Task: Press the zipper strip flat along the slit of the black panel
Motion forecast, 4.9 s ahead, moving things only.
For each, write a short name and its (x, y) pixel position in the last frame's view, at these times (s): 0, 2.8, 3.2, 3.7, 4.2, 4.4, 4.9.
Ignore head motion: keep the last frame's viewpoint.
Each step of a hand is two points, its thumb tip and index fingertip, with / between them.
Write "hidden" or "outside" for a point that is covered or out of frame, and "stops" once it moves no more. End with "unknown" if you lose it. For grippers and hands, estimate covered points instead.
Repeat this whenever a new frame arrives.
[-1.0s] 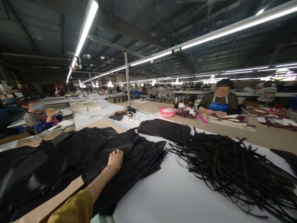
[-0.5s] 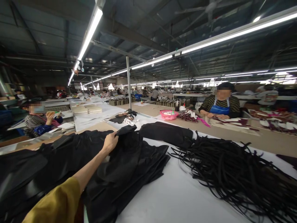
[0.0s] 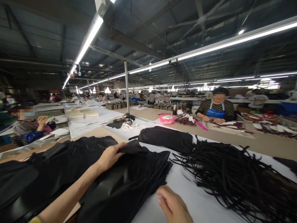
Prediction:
black fabric panel with slit: (122, 173) outside outside outside outside outside outside
left hand: (123, 152)/(127, 147) outside outside outside outside outside outside

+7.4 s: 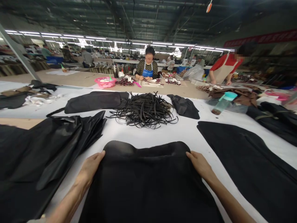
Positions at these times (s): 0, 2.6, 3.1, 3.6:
black fabric panel with slit: (148, 186) (151, 205) (149, 209) (149, 215)

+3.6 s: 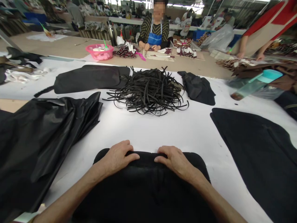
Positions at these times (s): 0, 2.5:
black fabric panel with slit: (148, 189) (145, 181)
right hand: (156, 158)/(160, 160) (197, 166)/(190, 160)

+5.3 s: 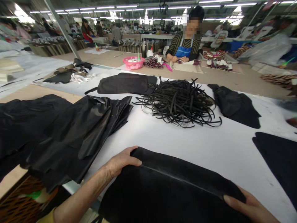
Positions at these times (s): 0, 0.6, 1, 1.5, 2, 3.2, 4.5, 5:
black fabric panel with slit: (169, 195) (169, 194) (167, 187) (171, 194) stops
thin black zipper strip: hidden hidden hidden hidden (181, 121) (182, 208) (173, 177) (169, 170)
left hand: (142, 165)/(145, 155) (140, 151)/(140, 151) (133, 147)/(134, 141) (119, 141)/(128, 137) (154, 140)/(157, 144) (162, 207)/(160, 204) (142, 164)/(136, 172) unknown
right hand: (224, 193)/(213, 180) (216, 171)/(219, 176) (217, 170)/(219, 177) (249, 176)/(235, 165) (178, 125)/(177, 124) (206, 213)/outside (215, 192)/(218, 205) (215, 184)/(217, 195)

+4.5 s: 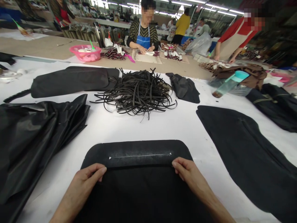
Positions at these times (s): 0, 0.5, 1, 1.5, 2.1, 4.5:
thin black zipper strip: (140, 166) (138, 161) (137, 162) (143, 160) (145, 160) hidden
right hand: (173, 162)/(176, 171) (174, 155)/(176, 164) stops

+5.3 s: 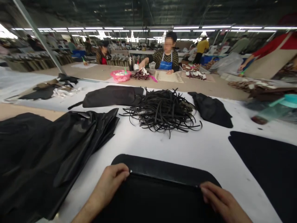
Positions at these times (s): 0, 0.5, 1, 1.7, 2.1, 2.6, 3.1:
thin black zipper strip: (164, 179) (168, 174) (166, 175) (167, 175) (170, 176) (169, 176) (164, 174)
left hand: (129, 173)/(129, 179) (129, 166)/(129, 170) (129, 167)/(130, 170) (129, 172)/(137, 169) (125, 180)/(142, 172) (127, 179)/(142, 171) (134, 178)/(147, 168)
right hand: (203, 190)/(206, 202) (203, 182)/(205, 192) (202, 181)/(204, 191) (204, 182)/(207, 191) (204, 184)/(207, 191) (203, 183)/(207, 190) (195, 188)/(184, 177)

